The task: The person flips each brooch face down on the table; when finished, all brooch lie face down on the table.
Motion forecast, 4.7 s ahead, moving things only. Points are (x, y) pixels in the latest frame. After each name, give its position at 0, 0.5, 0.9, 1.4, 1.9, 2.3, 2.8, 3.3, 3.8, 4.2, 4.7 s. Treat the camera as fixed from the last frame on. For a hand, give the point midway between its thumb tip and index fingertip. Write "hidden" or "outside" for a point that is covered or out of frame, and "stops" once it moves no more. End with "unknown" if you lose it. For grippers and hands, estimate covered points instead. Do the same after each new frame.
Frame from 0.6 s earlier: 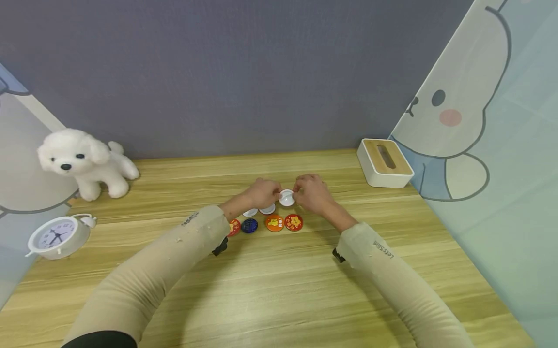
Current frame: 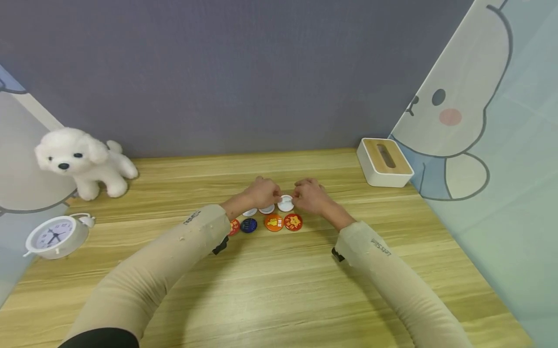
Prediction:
left hand: (281, 201) (279, 201) (278, 202) (278, 203) (278, 202) (278, 202) (256, 187) (214, 215) (218, 229) stops
right hand: (293, 203) (292, 204) (292, 205) (291, 204) (291, 203) (291, 203) (292, 201) (248, 208) (234, 231) (231, 233) (229, 235)

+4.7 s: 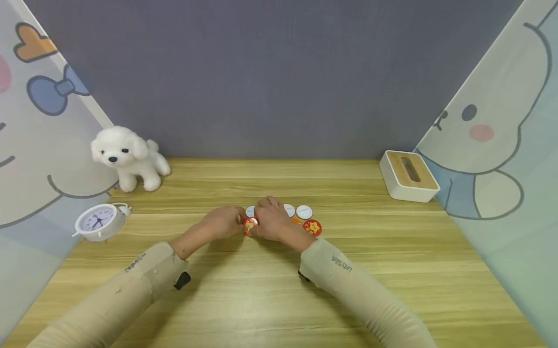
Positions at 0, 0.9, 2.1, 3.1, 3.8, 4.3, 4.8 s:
left hand: (243, 230) (239, 228) (245, 218) (247, 221) (247, 221) (244, 221) (244, 225)

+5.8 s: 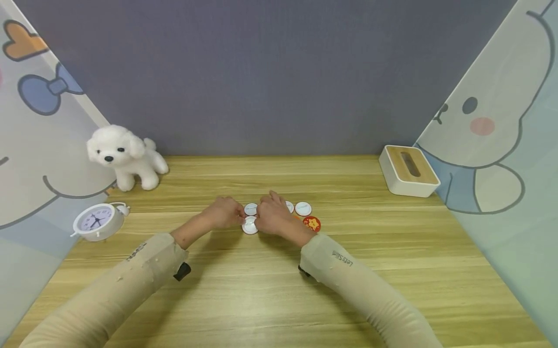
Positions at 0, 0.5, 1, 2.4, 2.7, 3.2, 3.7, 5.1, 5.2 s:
left hand: (241, 225) (241, 225) (240, 224) (240, 215) (250, 217) (260, 227) stops
right hand: (259, 227) (260, 226) (259, 226) (264, 213) (274, 216) (271, 225) stops

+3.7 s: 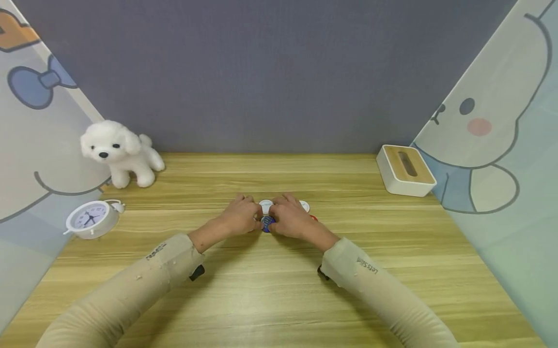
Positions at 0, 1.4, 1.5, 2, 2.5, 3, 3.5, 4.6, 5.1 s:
left hand: (259, 229) (259, 227) (260, 227) (259, 221) (259, 222) (258, 219) (262, 214) (257, 223) (264, 217)
right hand: (268, 227) (268, 226) (267, 227) (263, 224) (263, 230) (269, 228) (273, 224) (272, 216) (274, 219)

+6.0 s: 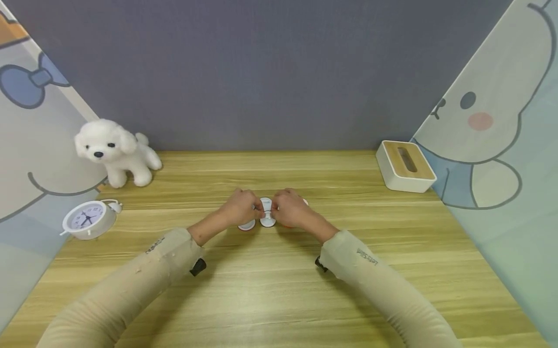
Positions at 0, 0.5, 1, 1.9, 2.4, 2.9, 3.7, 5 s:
left hand: (262, 219) (258, 218) (258, 219) (255, 216) (266, 208) (278, 217) (280, 225) (279, 217)
right hand: (271, 217) (273, 218) (272, 219) (272, 215) (279, 207) (294, 219) (291, 224) (284, 224)

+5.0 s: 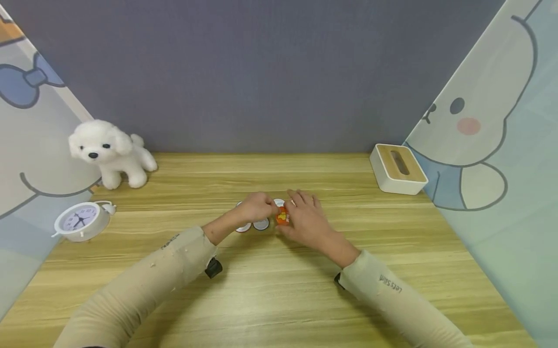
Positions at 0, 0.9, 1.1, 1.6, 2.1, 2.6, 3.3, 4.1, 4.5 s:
right hand: (280, 225) (291, 218) (290, 216) (290, 217) (287, 214) stops

